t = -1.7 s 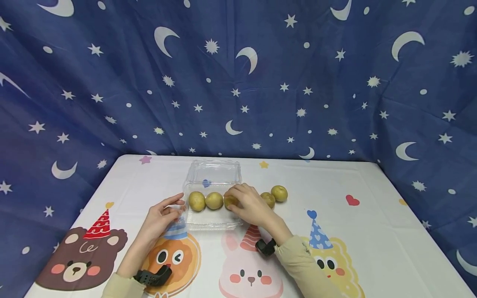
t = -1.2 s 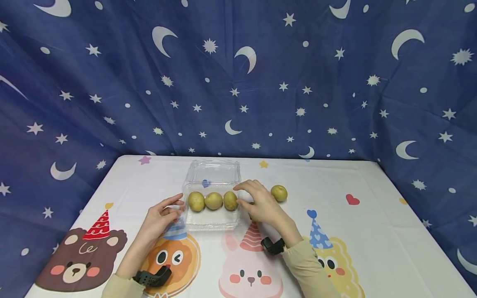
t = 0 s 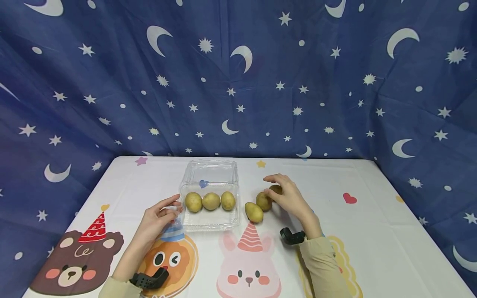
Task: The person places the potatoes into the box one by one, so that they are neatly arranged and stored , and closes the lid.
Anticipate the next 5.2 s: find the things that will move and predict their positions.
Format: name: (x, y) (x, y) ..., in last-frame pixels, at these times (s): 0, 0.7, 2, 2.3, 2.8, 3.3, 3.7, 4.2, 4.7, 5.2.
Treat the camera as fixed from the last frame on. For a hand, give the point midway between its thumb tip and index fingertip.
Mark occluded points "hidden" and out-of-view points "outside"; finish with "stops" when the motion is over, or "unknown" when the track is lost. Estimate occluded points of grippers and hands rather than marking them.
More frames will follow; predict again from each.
round yellow potato: (276, 192) (276, 193) (276, 193) (276, 193) (277, 192) (278, 189) (276, 186) (268, 187) (260, 190) (248, 194)
right hand: (264, 185) (273, 186) (275, 191) (275, 191) (275, 191) (276, 188) (275, 186) (267, 186) (258, 190) (247, 194)

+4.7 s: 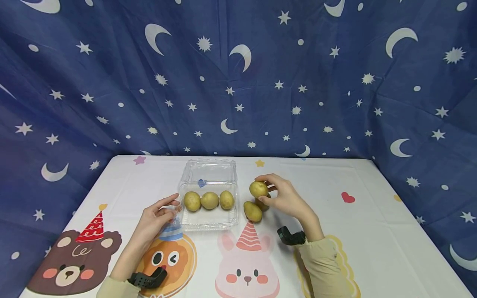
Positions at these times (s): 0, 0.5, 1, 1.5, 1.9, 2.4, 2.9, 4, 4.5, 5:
round yellow potato: (259, 190) (247, 193) (230, 200) (218, 204) (206, 208) (196, 213) (191, 215) stops
right hand: (257, 190) (245, 193) (229, 199) (216, 205) (204, 208) (195, 212) (188, 214) (193, 216) (198, 211) (215, 200)

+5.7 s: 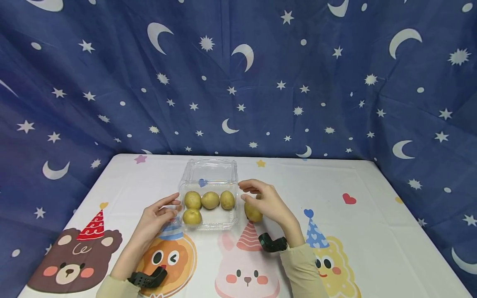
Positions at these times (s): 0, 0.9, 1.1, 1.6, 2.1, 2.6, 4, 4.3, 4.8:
right hand: (239, 191) (257, 190) (259, 190) (260, 193) (260, 195) (260, 197) (263, 193) (263, 191) (260, 190)

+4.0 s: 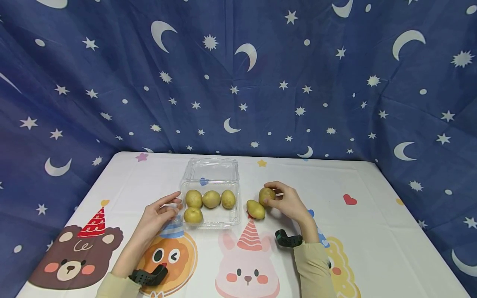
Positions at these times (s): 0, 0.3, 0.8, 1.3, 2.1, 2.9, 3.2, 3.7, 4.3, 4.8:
round brownish potato: (267, 197) (267, 195) (264, 193) (258, 193) (243, 199) (229, 203) (221, 207) (212, 211) (209, 214) (208, 214)
right hand: (264, 193) (264, 191) (261, 189) (254, 190) (238, 196) (226, 202) (217, 204) (208, 208) stops

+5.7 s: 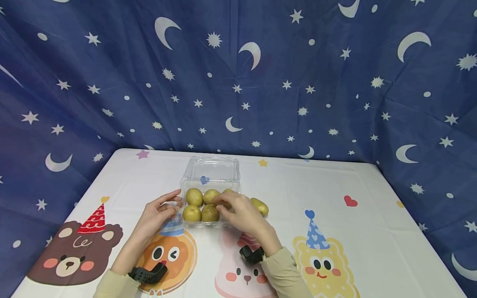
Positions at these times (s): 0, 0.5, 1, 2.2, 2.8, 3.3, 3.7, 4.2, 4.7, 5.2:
elongated yellow potato: (259, 207) (259, 207) (259, 207) (259, 207) (259, 207) (259, 206) (258, 205) (257, 204) (252, 202) (243, 203)
right hand: (215, 205) (223, 201) (234, 196) (250, 199) (250, 204) (251, 206) (251, 206) (250, 203) (244, 201) (236, 202)

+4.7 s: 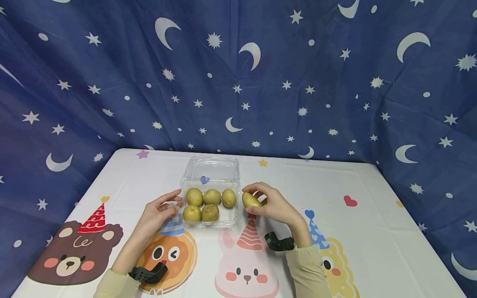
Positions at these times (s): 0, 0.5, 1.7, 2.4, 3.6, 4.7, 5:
elongated yellow potato: (252, 202) (243, 203) (228, 207) (226, 213) stops
left hand: (179, 199) (178, 199) (179, 199) (179, 199) (179, 199) (178, 186) (179, 182)
right hand: (244, 201) (236, 202) (220, 206) (220, 211) (224, 202) (243, 186) (246, 179)

